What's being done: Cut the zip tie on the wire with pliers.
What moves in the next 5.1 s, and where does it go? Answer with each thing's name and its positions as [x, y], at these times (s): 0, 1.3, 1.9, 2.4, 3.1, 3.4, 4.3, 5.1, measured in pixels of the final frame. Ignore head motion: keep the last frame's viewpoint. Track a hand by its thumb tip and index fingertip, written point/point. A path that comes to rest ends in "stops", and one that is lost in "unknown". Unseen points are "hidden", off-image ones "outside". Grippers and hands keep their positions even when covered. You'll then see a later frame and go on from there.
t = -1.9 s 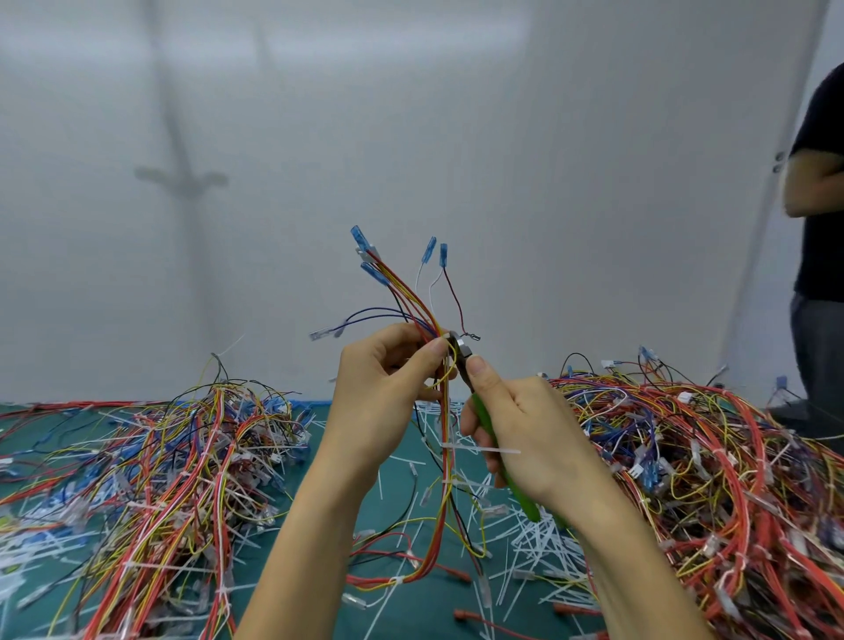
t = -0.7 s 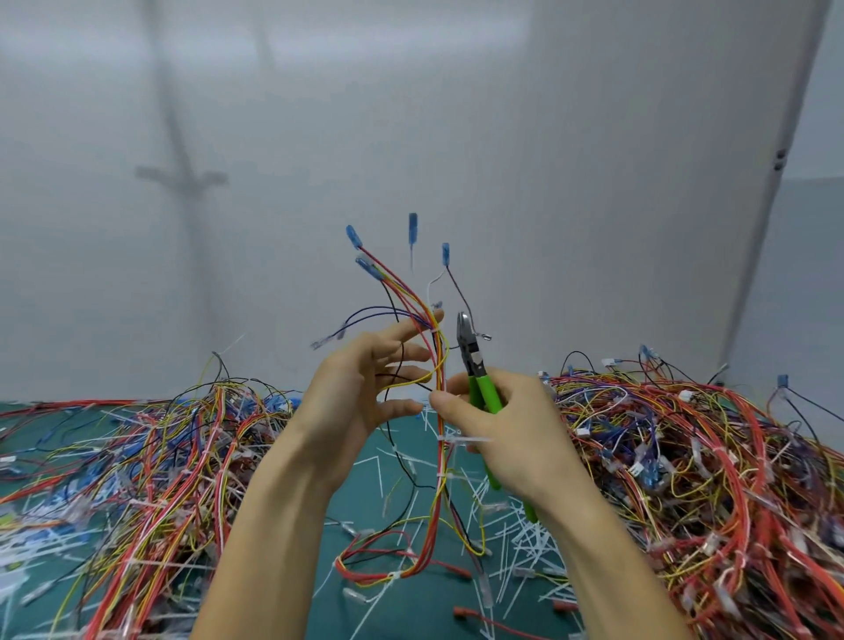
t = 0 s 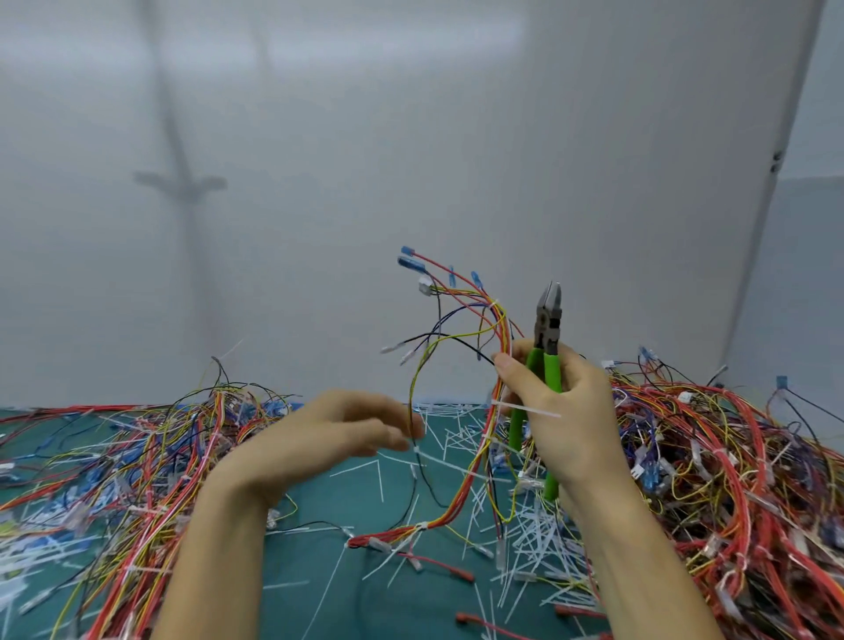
green-handled cutting pliers: [550, 372] [547, 370] [505, 388] [501, 390] [499, 448] [460, 419] [525, 427] [528, 426]
multicolored wire harness: [496, 402] [437, 417] [437, 415] [418, 444] [399, 436] [400, 443] [406, 443] [408, 443]
left hand: [409, 443]/[425, 432] [429, 369]/[433, 374] [431, 404]/[450, 390] [463, 358]/[456, 399] [425, 366]/[428, 380] [430, 379]/[432, 389] [440, 379]/[443, 389] [445, 383]/[447, 396]
right hand: [496, 348]/[500, 351] [515, 328]/[501, 372] [449, 362]/[451, 383] [448, 382]/[458, 396] [463, 390]/[462, 456] [475, 408]/[479, 461] [462, 439]/[551, 454] [464, 440]/[563, 447]

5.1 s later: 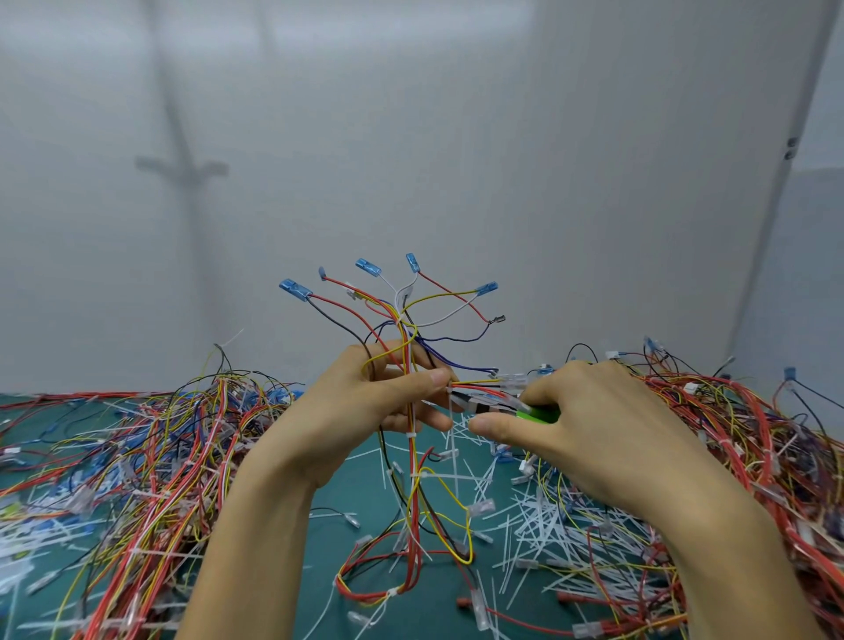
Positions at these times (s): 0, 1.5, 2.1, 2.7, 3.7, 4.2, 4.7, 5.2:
green-handled cutting pliers: [533, 413] [488, 345] [499, 396] [474, 356] [462, 354] [464, 353] [492, 409] [447, 356]
multicolored wire harness: [411, 429] [450, 412] [457, 402] [444, 386] [464, 389] [467, 391] [461, 392] [453, 397]
left hand: [449, 369]/[451, 383] [439, 394]/[431, 339] [453, 375]/[440, 321] [428, 341]/[409, 304] [451, 342]/[428, 299] [455, 347]/[436, 299] [455, 348]/[438, 296] [438, 343]/[418, 300]
right hand: [469, 427]/[569, 434] [468, 344]/[469, 400] [484, 329]/[461, 397] [482, 357]/[493, 423] [458, 358]/[500, 422] [461, 357]/[491, 420] [467, 352]/[486, 448] [439, 351]/[479, 431]

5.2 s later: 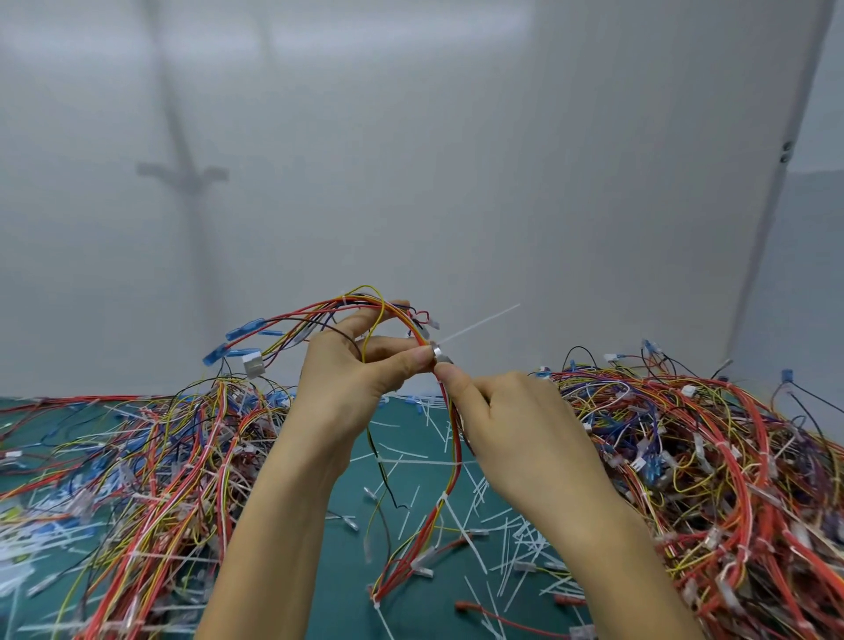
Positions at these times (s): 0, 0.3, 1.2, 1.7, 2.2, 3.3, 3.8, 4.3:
green-handled cutting pliers: [443, 359] [448, 357] [493, 333] [529, 374] [565, 369] [427, 372] [451, 395] [461, 418]
multicolored wire harness: [450, 400] [455, 403] [453, 397] [498, 413] [519, 409] [438, 454] stops
left hand: [435, 346]/[415, 304] [441, 351]/[422, 315] [434, 354]/[419, 319] [448, 353]/[442, 370] [437, 477]/[440, 466] [417, 354]/[422, 354] [428, 349]/[440, 337] [428, 353]/[443, 346]
right hand: [435, 355]/[475, 434] [443, 353]/[482, 431] [473, 319]/[470, 397] [469, 358]/[474, 359] [513, 345]/[512, 360] [435, 366]/[443, 434] [449, 355]/[442, 435] [446, 352]/[432, 425]

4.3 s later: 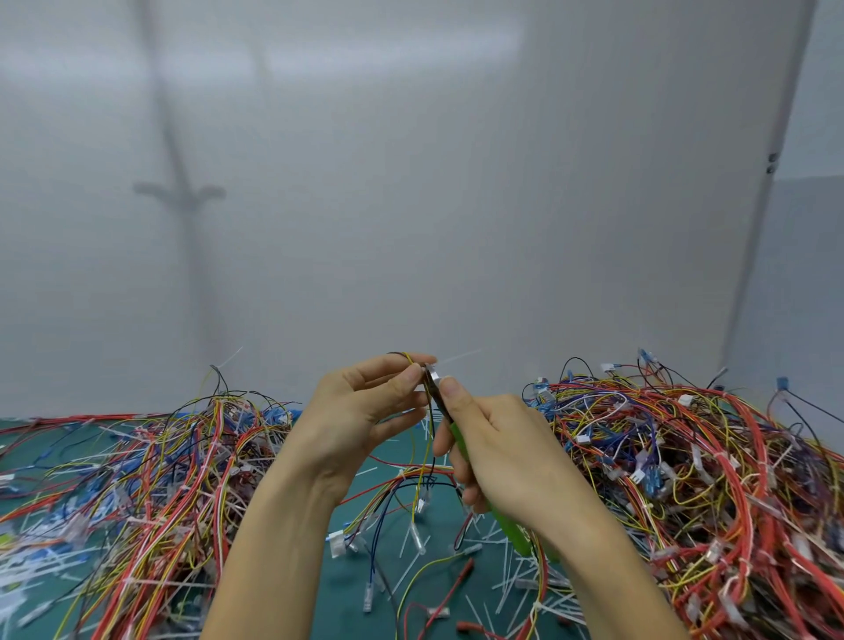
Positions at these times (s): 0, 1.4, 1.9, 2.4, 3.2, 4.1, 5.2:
green-handled cutting pliers: [458, 435] [452, 429] [512, 394] [502, 468] [539, 390] [521, 389] [524, 381]
multicolored wire harness: [442, 472] [447, 474] [485, 483] [493, 502] [512, 428] [456, 424] [458, 421]
left hand: [424, 372]/[438, 363] [425, 373]/[439, 362] [413, 370]/[418, 391] [417, 402]/[426, 396] [441, 377]/[396, 320] [447, 378]/[455, 393] [468, 377]/[461, 383]
right hand: [442, 369]/[430, 443] [443, 373]/[448, 461] [478, 372]/[500, 433] [485, 487]/[494, 491] [481, 381]/[482, 394] [467, 375]/[465, 382] [475, 351]/[481, 367]

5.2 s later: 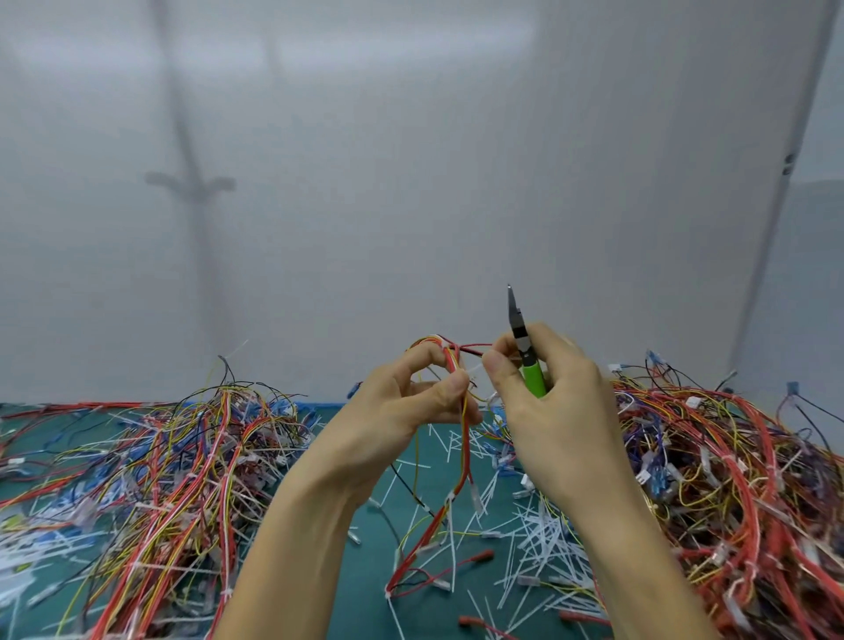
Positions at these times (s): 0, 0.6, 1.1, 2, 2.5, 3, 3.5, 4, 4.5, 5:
green-handled cutting pliers: [533, 377] [466, 363] [454, 364] [458, 365] [495, 405] [512, 389] [531, 381] [519, 389] [491, 404] [463, 383]
multicolored wire harness: [466, 416] [439, 397] [439, 395] [442, 398] [440, 407] [468, 412] [474, 417] [442, 407] [416, 408] [436, 415]
left hand: [476, 372]/[469, 378] [437, 348]/[444, 336] [442, 347]/[448, 335] [451, 356]/[454, 345] [425, 353]/[436, 341] [434, 369]/[431, 341] [470, 398]/[484, 426] [446, 369]/[459, 373] [432, 355]/[453, 360] [450, 371]/[442, 378]
right hand: [484, 346]/[490, 363] [480, 365]/[475, 428] [465, 366]/[477, 424] [463, 368]/[488, 438] [432, 408]/[448, 409] [464, 383]/[481, 408] [478, 362]/[485, 384] [470, 364]/[468, 395] [457, 379]/[472, 429] [481, 371]/[472, 439]

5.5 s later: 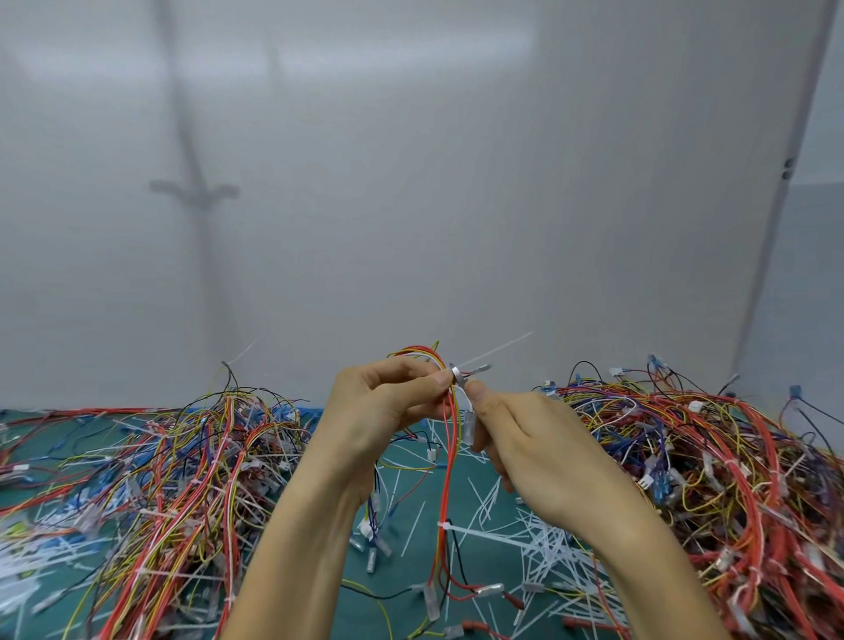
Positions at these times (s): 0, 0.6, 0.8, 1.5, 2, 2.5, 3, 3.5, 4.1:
green-handled cutting pliers: [460, 379] [462, 382] [464, 384] [496, 441] [530, 393] [542, 387] [451, 379] [454, 381] [476, 360]
multicolored wire harness: [452, 422] [453, 423] [453, 423] [425, 421] [464, 408] [446, 387] [435, 381] [438, 381] [424, 370]
left hand: [455, 379]/[450, 387] [449, 377]/[451, 389] [449, 376]/[451, 387] [410, 354]/[413, 365] [479, 395]/[479, 383] [458, 370]/[441, 365] [442, 356]/[430, 348] [451, 363]/[437, 355] [420, 338]/[418, 339]
right hand: [470, 370]/[473, 449] [467, 371]/[474, 464] [470, 366]/[473, 459] [427, 463]/[453, 473] [479, 379]/[499, 414] [490, 358]/[494, 394] [473, 376]/[466, 444] [466, 375]/[468, 453] [481, 355]/[470, 426]

